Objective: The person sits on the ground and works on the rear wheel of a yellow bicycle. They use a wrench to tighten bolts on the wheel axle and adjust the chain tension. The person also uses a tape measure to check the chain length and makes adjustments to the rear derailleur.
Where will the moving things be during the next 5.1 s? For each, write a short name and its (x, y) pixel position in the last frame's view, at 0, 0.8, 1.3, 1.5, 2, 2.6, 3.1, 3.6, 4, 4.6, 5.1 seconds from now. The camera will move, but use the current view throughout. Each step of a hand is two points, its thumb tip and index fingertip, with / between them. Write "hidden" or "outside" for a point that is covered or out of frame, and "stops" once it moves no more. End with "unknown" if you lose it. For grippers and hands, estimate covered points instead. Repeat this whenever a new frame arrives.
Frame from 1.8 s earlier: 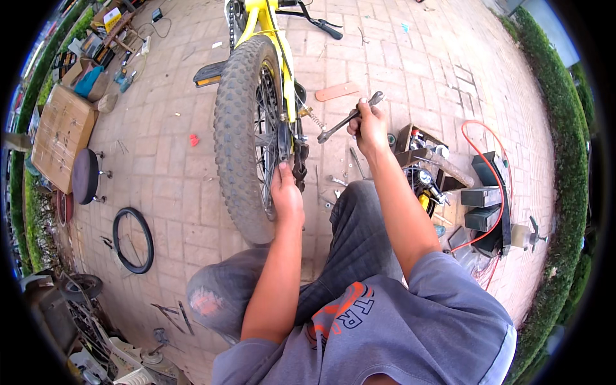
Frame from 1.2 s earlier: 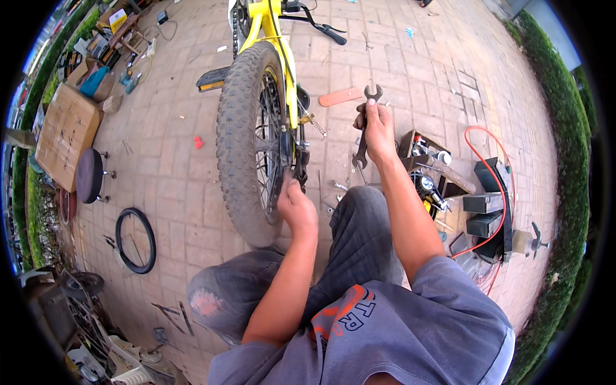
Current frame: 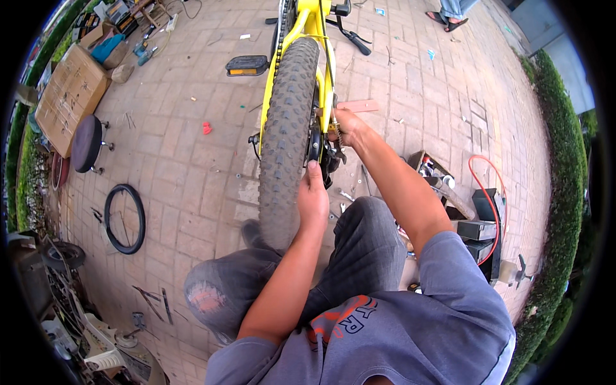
double open-ended steel wrench: hidden hidden hidden hidden (347, 125) (344, 114) (341, 108) (362, 129) (384, 134) (415, 121) (426, 200)
bicycle wheel with fat knobby tire: (291, 140) (291, 138) (292, 139) (291, 140) (292, 140) (296, 141) (299, 142) (301, 141) (317, 137) (294, 151) (294, 151)
left hand: (312, 161)/(318, 167) (311, 157)/(318, 162) (310, 145)/(322, 156) (309, 149)/(321, 157) (309, 157)/(318, 159) (312, 159)/(323, 158) (312, 166)/(322, 162) (312, 166)/(320, 167) (330, 165)/(318, 163) (226, 157)/(223, 149) (260, 141)/(261, 130)
right hand: (317, 107)/(318, 116) (321, 103)/(319, 112) (322, 102)/(322, 111) (326, 97)/(319, 110) (341, 98)/(339, 110) (318, 112)/(323, 106) (328, 92)/(324, 102) (352, 96)/(346, 106) (382, 97)/(371, 110) (461, 84)/(432, 95) (474, 188)/(449, 188)

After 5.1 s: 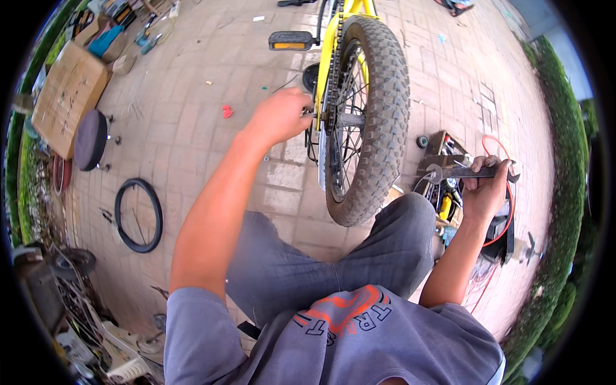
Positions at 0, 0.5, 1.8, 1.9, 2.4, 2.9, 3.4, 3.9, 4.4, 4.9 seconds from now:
double open-ended steel wrench: (471, 172) (497, 247) hidden hidden hidden hidden hidden hidden hidden hidden
bicycle wheel with fat knobby tire: (366, 120) (366, 120) (366, 120) (366, 120) (354, 122) (354, 112) (356, 120) (336, 111) (316, 111) (316, 111)
small metal bolt: hidden hidden hidden hidden hidden (382, 165) (429, 136) (389, 96) (367, 118) (384, 94)
left hand: (307, 118)/(307, 107) (312, 123)/(315, 108) outside outside (424, 36)/(402, 17) (427, 62)/(411, 38) (424, 60)/(419, 46) (399, 54)/(391, 36) (407, 139)/(389, 128) (392, 104)/(372, 96)
right hand: (509, 162)/(490, 162) (534, 245)/(517, 236) (386, 227)/(392, 228) (386, 216)/(391, 215) (379, 173)/(378, 172) (380, 168)/(381, 170) (432, 137)/(433, 138) (396, 103)/(388, 97) (370, 122)/(365, 122) (394, 102)/(382, 98)

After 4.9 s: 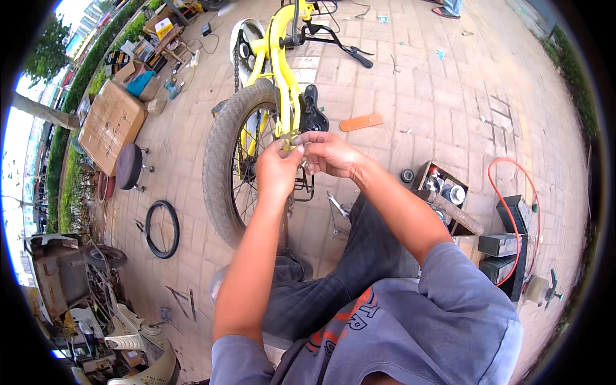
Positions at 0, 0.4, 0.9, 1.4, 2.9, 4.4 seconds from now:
small metal bolt: (294, 142) (297, 135) (289, 133) (276, 135) (283, 130) (277, 115)
left hand: (302, 151)/(291, 144) (290, 150)/(290, 144) (288, 145)/(291, 137) (271, 137)/(268, 140) (280, 127)/(270, 130) (264, 123)/(256, 120)
right hand: (302, 149)/(296, 146) (305, 145)/(299, 135) (296, 140)/(288, 136) (284, 151)/(269, 138) (285, 134)/(283, 132) (279, 113)/(275, 111)

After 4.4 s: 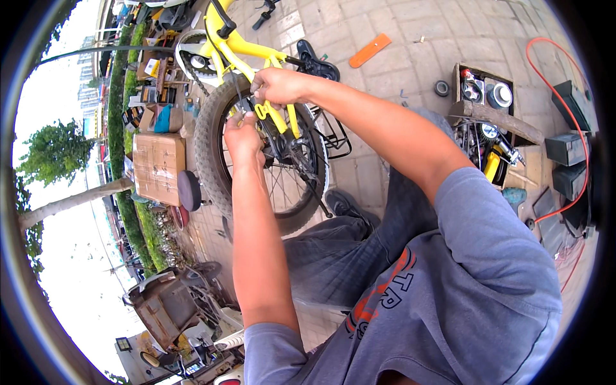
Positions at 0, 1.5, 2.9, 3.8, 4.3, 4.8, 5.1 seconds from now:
small metal bolt: (257, 99) (256, 102) (258, 109) (263, 106) stops
left hand: (249, 114)/(245, 113) (264, 123)/(254, 116) (248, 110)/(257, 118) (249, 110)/(257, 114) (261, 107)/(261, 106) (264, 110)/(261, 109) (267, 111)/(265, 107)
right hand: (256, 97)/(255, 97) (261, 104)/(263, 96) (261, 114)/(261, 108) (267, 112)/(265, 106) (273, 111)/(270, 105) (268, 112)/(267, 112) (271, 112)/(271, 110)

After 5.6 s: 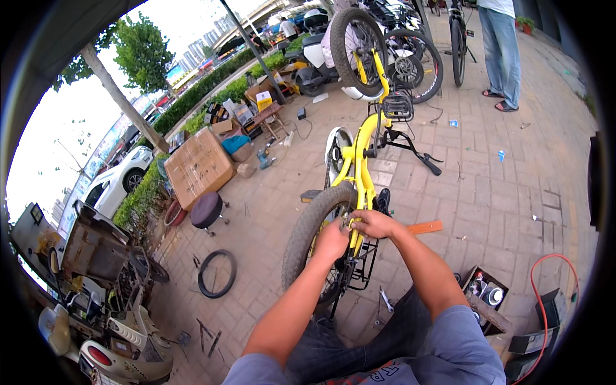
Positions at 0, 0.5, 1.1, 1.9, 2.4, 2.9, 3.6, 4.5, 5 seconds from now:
left hand: (348, 228)/(343, 224) (340, 236)/(334, 219) (333, 231)/(327, 220) (334, 241)/(325, 229) (372, 247)/(355, 228) (367, 237)/(350, 223) (364, 238)/(343, 225) (364, 239)/(345, 226) (358, 247)/(340, 228)
right hand: (352, 226)/(350, 225) (351, 227)/(348, 227) (350, 226)/(347, 224) (350, 226)/(347, 224) (352, 226)/(349, 224) (354, 225)/(349, 223) (379, 216)/(378, 218) (406, 291)/(406, 289) (400, 304)/(400, 305)

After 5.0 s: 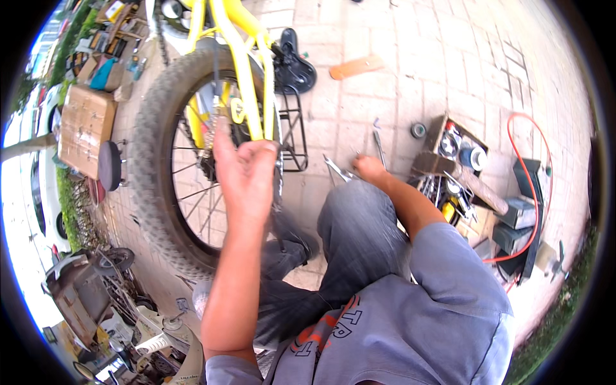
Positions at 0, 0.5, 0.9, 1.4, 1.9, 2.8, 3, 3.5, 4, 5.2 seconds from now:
small metal nut: (357, 162) (280, 78) (253, 83) (251, 86) (247, 85) (252, 87) (251, 87) (245, 89) (247, 95) (255, 97)
left hand: (267, 147)/(227, 121) (277, 145)/(241, 118) (288, 129)/(249, 108) (286, 124)/(249, 102) (286, 121)/(252, 100) (293, 119)/(250, 99) (296, 119)/(252, 100) (285, 122)/(244, 101) (272, 130)/(249, 101) (257, 133)/(245, 102)
right hand: (356, 168)/(356, 168) (287, 85)/(288, 83) (247, 95)/(256, 94) (250, 91)/(259, 93) (251, 95)/(259, 94) (251, 95)/(260, 96) (251, 94)/(260, 97) (246, 95)/(253, 99) (255, 100)/(250, 92) (259, 100)/(261, 94)

